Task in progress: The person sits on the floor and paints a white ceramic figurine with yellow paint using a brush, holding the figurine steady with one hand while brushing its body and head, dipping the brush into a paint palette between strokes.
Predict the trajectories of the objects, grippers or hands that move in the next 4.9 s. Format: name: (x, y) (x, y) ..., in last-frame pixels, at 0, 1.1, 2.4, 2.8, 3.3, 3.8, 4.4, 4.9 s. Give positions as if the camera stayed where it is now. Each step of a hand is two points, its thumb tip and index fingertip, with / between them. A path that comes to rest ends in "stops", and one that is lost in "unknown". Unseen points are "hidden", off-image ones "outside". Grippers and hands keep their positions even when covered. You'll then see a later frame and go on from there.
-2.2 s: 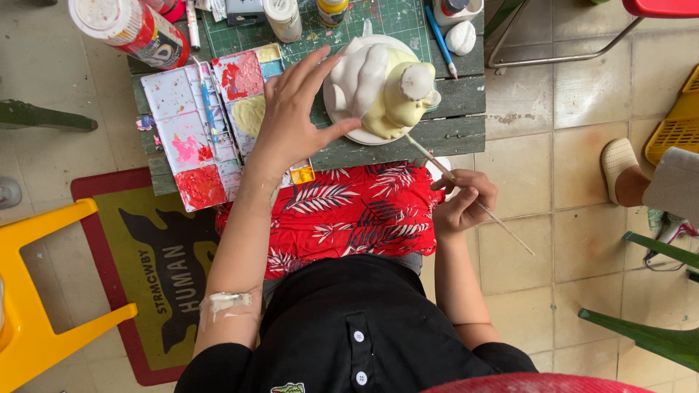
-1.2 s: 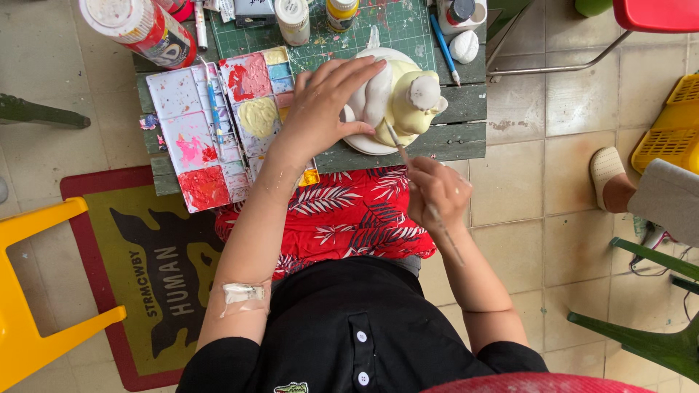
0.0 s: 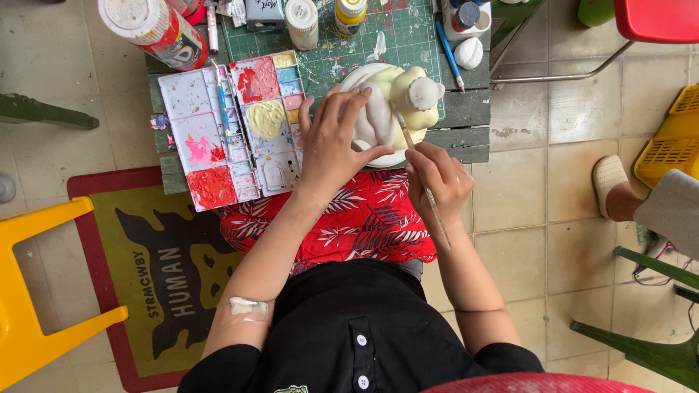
long thin paintbrush: (423, 179) (431, 186) (479, 186) (458, 179) (463, 186) (500, 172) (480, 174) (488, 179)
right hand: (411, 162)/(413, 158) (415, 166)/(419, 159) (478, 177)/(469, 166) (455, 178)/(453, 172) (463, 179)/(453, 169) (507, 168)/(489, 162) (488, 171)/(474, 163) (495, 172)/(477, 167)

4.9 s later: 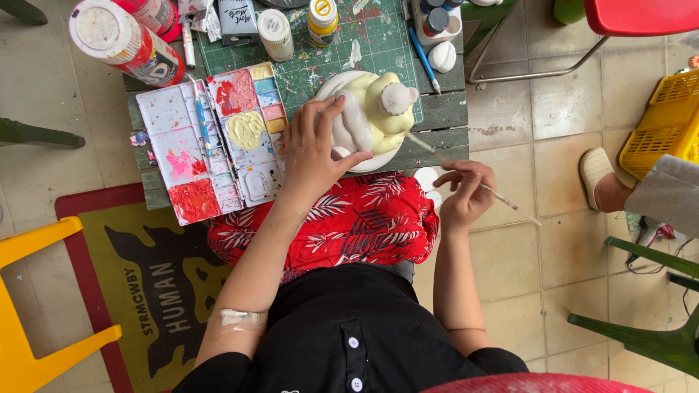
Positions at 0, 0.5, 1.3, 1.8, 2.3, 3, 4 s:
long thin paintbrush: (472, 178) (464, 166) (440, 175) (456, 171) (447, 188) (425, 198) (444, 175)
left hand: (368, 156)/(341, 99) (368, 157)/(339, 98) (369, 157)/(341, 98) (370, 158)/(343, 97) (365, 160)/(343, 98) (347, 154)/(339, 87) (345, 156)/(333, 84)
right hand: (477, 170)/(460, 166) (463, 156)/(448, 161) (446, 166)/(433, 167) (461, 163)/(447, 164) (441, 178)/(432, 175) (417, 187)/(408, 187) (441, 166)/(431, 165)

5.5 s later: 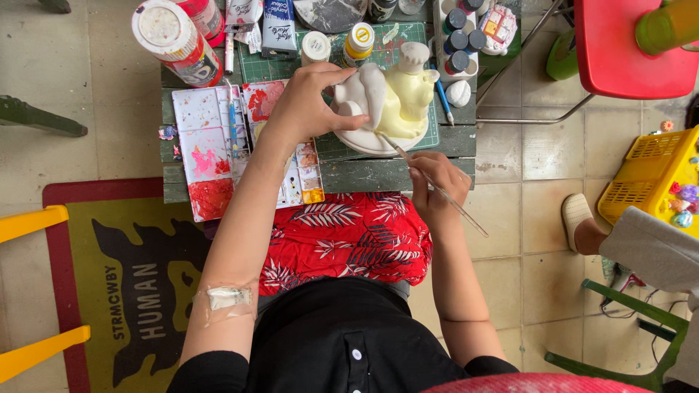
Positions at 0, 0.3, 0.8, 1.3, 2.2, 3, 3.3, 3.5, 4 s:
white and yellow ceramic figurine: (382, 100) (383, 94) (384, 95) (385, 99) (383, 129) stops
long thin paintbrush: (434, 183) (433, 193) (415, 203) (477, 199) (502, 181) (337, 173) (354, 182) (436, 201) (463, 212)
left hand: (365, 123)/(354, 69) (363, 119)/(350, 70) (368, 123)/(349, 73) (367, 127)/(350, 76) (341, 167)/(314, 109) (237, 160)/(227, 149) (264, 156)/(255, 140) (328, 169)/(314, 119) (365, 160)/(367, 90)
right hand: (414, 164)/(418, 167) (418, 171)/(421, 173) (404, 179)/(407, 180) (470, 188)/(477, 188) (507, 180)/(502, 178) (332, 171)/(330, 168) (361, 188)/(359, 183) (441, 203)/(446, 203) (459, 208)/(462, 208)

